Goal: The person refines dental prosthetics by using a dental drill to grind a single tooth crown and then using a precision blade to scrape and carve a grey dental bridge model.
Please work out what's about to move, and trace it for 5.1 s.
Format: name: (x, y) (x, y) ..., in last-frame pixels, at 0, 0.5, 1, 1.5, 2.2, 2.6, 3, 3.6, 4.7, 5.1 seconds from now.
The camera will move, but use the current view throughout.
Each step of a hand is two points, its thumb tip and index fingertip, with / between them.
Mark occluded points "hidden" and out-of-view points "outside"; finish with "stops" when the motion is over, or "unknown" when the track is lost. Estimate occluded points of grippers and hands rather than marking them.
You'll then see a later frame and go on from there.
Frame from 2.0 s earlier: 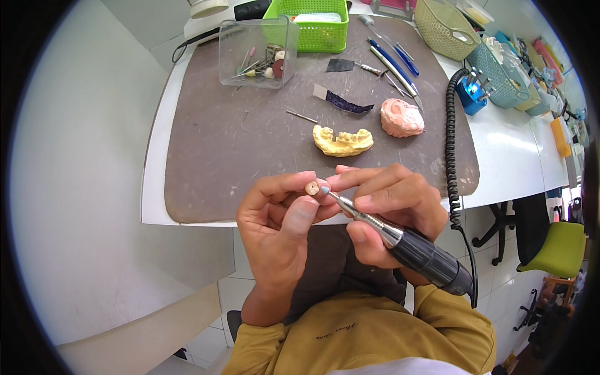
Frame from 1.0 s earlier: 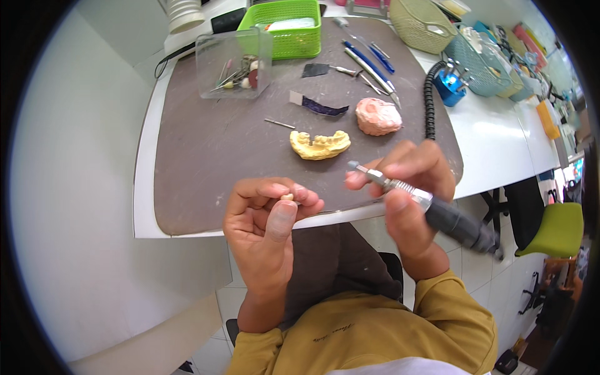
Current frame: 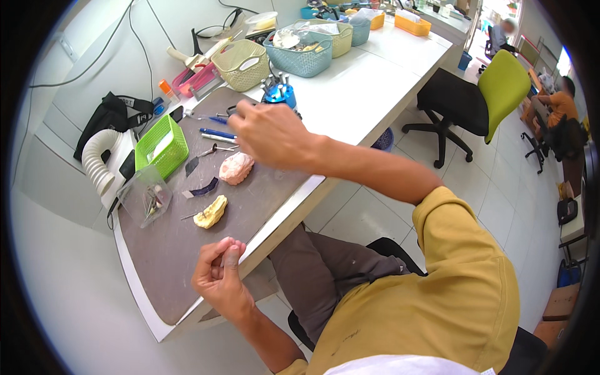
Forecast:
small tooth crown: hidden hidden hidden hidden hidden hidden hidden (212, 155) (214, 162) (201, 165)
black and silver dental drill: (259, 136) (246, 134) stops
yellow dental arch model: (212, 213) (212, 213) (212, 213) (210, 209) (177, 155) (190, 159) (201, 158) (205, 164) (208, 169) (201, 170)
left hand: (233, 245)/(226, 241) (200, 240)/(204, 235) (150, 191)/(167, 207) (211, 226)/(199, 209) (184, 158)/(159, 144) (194, 165)/(171, 151) (208, 166)/(186, 144) (214, 174)/(191, 151) (217, 178)/(193, 156) (212, 177)/(188, 158)
right hand: (246, 138)/(250, 129) (227, 241)/(217, 239) (185, 148)/(181, 144) (222, 117)/(223, 115) (225, 124)/(226, 122) (230, 118)/(234, 121) (212, 121)/(211, 120) (214, 148)/(216, 150) (212, 153)/(221, 163) (209, 121)/(213, 128)

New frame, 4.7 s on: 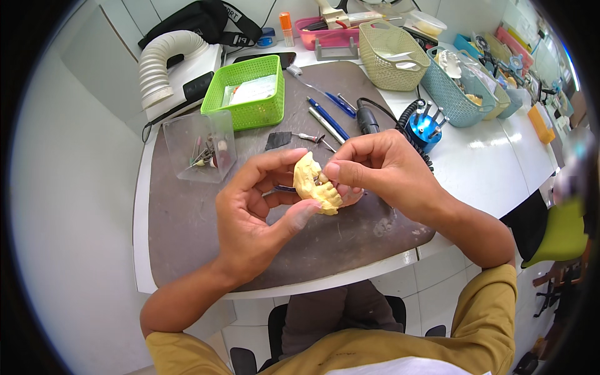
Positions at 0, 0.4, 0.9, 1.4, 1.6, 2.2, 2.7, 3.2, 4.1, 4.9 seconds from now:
small tooth crown: (322, 177) (303, 169) (279, 158) (283, 154) (282, 155) (281, 156) (280, 156) (292, 171) (292, 181) (300, 181)
yellow dental arch model: (313, 187) (301, 179) (281, 168) (284, 165) (281, 165) (287, 167) (282, 165) (295, 182) (294, 194) (301, 193)
blue and clear toothbrush: (322, 93) (322, 93) (312, 86) (319, 63) (330, 142) (336, 139) (339, 123) (341, 109) stops
left hand: (319, 205)/(299, 150) (312, 197)/(290, 148) (298, 183)/(279, 148) (299, 182)/(281, 144) (298, 181)/(281, 147) (298, 179)/(287, 153) (297, 181)/(286, 152) (309, 202)/(290, 164) (314, 223)/(289, 176) (313, 218)/(295, 165)
right hand: (331, 168)/(328, 180) (348, 120)/(341, 125) (336, 93)/(335, 94) (336, 74)/(338, 70) (350, 129)/(355, 126) (362, 129)/(352, 110) (359, 134)/(351, 113) (345, 108)/(341, 80) (324, 193)/(313, 172) (328, 203)/(323, 165)

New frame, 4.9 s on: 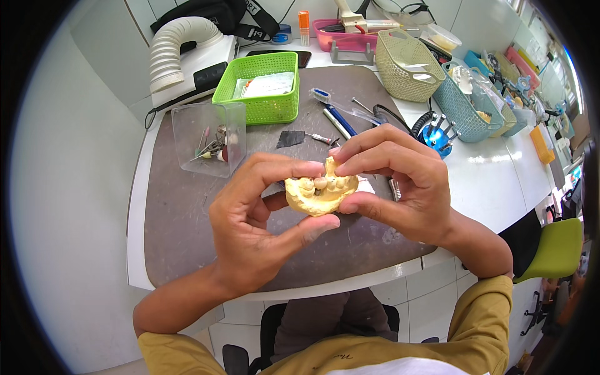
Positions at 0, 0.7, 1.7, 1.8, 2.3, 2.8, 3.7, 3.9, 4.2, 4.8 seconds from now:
small tooth crown: (321, 183) (318, 179) (316, 180) (315, 181) (321, 177) (288, 140) hidden hidden hidden hidden
yellow dental arch model: (321, 195) (320, 192) (316, 195) (315, 196) (321, 187) (291, 148) (185, 80) (196, 82) (212, 91) (224, 77)
pink dental model: (363, 187) (363, 187) (363, 187) (363, 187) (363, 187) (352, 193) (270, 80) (261, 82) stops
left hand: (331, 222)/(319, 166) (335, 219)/(310, 162) (332, 222)/(310, 171) (332, 224)/(308, 171) (327, 213)/(309, 161) (294, 161)/(281, 135) (186, 92)/(172, 79) (197, 97)/(181, 79) (215, 106)/(197, 84) (212, 104)/(191, 77)
right hand: (347, 207)/(345, 168) (346, 210)/(344, 168) (342, 202)/(338, 172) (341, 203)/(337, 173) (344, 206)/(343, 167) (361, 212)/(360, 177) (268, 66)/(271, 56) (248, 38)/(238, 33) (250, 98)/(222, 64) (258, 81)/(252, 67)

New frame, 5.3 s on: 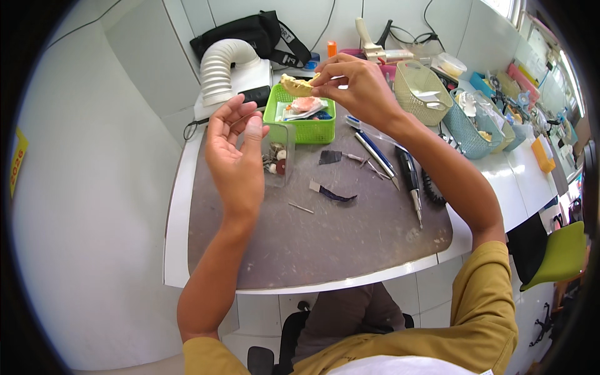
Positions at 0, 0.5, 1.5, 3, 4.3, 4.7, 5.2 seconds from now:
small tooth crown: hidden (350, 238) (332, 265) (337, 276) stops
black and silver dental drill: (411, 179) (411, 179) (409, 178) (403, 290) stops
yellow dental arch model: (301, 86) (353, 233) (348, 236) stops
left hand: (259, 118)/(245, 98) (349, 253)/(340, 216) (331, 267)/(325, 257) (333, 280)/(331, 272) (334, 281)/(331, 275) stops
right hand: (319, 92)/(319, 84) (377, 236)/(369, 227) (400, 200)/(431, 202) (359, 292)/(373, 277) (355, 294)/(366, 279) (355, 292)/(366, 279) unknown

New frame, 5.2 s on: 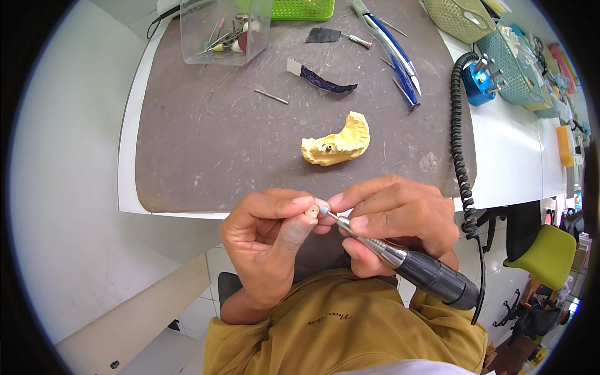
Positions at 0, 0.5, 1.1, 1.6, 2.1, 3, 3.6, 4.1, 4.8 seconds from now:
left hand: (306, 216)/(299, 207) (306, 213)/(299, 207) (307, 215)/(300, 204) (306, 213)/(304, 203) (302, 210)/(309, 192) (300, 208)/(311, 193) (298, 208)/(312, 195) (301, 210)/(311, 196) (305, 214)/(308, 202)

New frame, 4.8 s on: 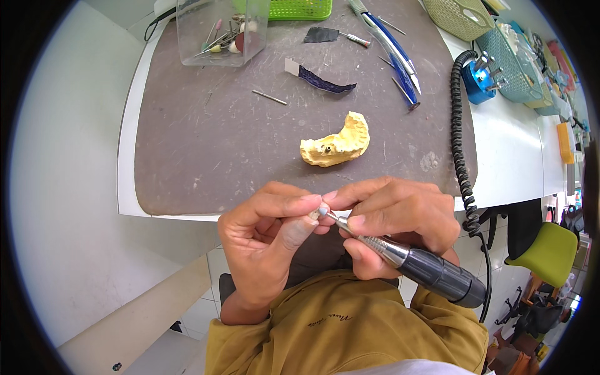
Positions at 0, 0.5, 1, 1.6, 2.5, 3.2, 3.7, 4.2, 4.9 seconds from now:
left hand: (309, 216)/(312, 203) (306, 214)/(311, 199) (303, 210)/(318, 195) (310, 209)/(316, 190) (313, 217)/(308, 204) stops
right hand: (341, 245)/(355, 221) (346, 242)/(360, 217) (344, 244)/(355, 216) (349, 237)/(362, 210) (346, 241)/(361, 223) (348, 242)/(358, 225) (348, 244)/(361, 228) (347, 245)/(362, 226) (348, 238)/(362, 219)

